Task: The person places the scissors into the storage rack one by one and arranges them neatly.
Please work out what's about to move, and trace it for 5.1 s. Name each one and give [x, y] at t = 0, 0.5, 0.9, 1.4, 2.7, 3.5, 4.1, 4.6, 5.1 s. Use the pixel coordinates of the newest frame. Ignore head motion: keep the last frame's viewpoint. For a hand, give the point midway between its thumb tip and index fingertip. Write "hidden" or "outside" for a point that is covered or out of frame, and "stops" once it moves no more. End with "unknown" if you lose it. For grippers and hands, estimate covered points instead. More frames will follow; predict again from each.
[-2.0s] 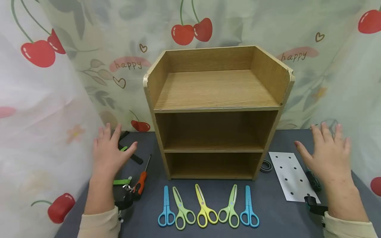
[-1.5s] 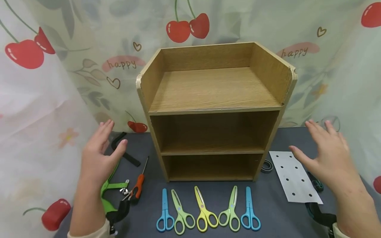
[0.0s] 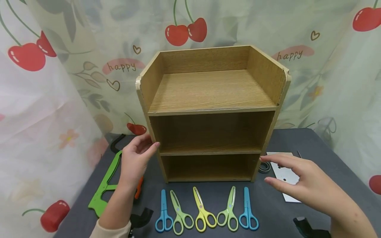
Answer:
blue scissors: [248, 210] [248, 210] [248, 210] [248, 210] [245, 205] [253, 203] [264, 196] [273, 192] [275, 186]
right hand: [260, 168] [255, 181] [253, 191] [249, 200] [252, 209] [262, 202] [273, 200] [284, 198] [285, 191]

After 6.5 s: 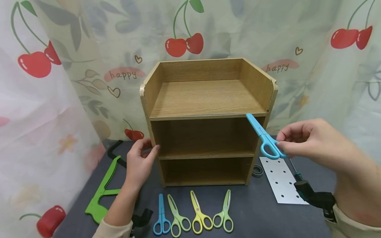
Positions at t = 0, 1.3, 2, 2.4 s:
blue scissors: [266, 139] [229, 85] [198, 66] [179, 69]
right hand: [276, 145] [235, 91] [205, 73] [188, 75]

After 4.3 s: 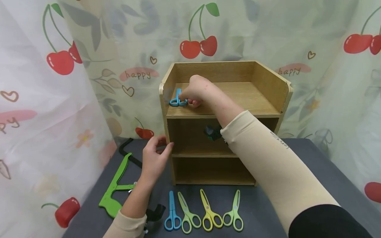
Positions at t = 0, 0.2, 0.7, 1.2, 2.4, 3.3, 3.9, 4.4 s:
right hand: [186, 99] [189, 101] [197, 109] [202, 119] [232, 172] [240, 186] [240, 194] [243, 206]

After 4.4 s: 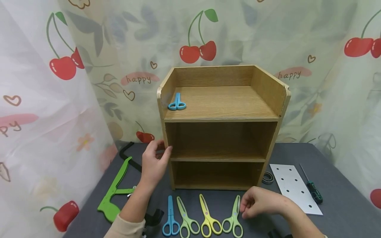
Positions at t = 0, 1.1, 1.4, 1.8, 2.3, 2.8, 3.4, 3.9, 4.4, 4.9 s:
light green scissors: [235, 218] [236, 219] [240, 219] [248, 212] [260, 209] [276, 205] [283, 166] [283, 141] [270, 105] [240, 82]
right hand: [242, 211] [247, 220] [251, 217] [260, 211] [271, 211] [285, 208] [292, 175] [291, 150] [277, 115] [249, 89]

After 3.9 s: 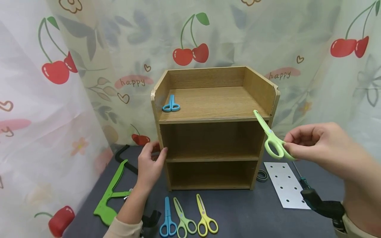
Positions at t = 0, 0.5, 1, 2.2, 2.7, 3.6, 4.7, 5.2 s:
light green scissors: [273, 138] [260, 104] [232, 83] [189, 93] [189, 103] stops
right hand: [282, 147] [268, 113] [240, 90] [197, 100] [199, 106] [199, 106] [203, 128] [209, 149]

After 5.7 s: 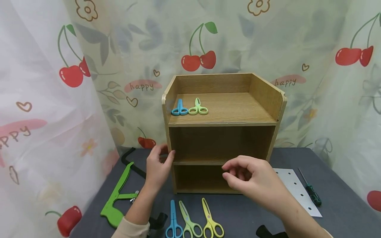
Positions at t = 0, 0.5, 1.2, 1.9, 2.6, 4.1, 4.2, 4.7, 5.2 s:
yellow scissors: [210, 220] [210, 220] [210, 220] [210, 220] [210, 220] [224, 215] [226, 214] [235, 206] [241, 200]
right hand: [222, 173] [221, 188] [213, 204] [215, 216] [219, 223] [236, 214] [238, 213] [246, 208] [252, 204]

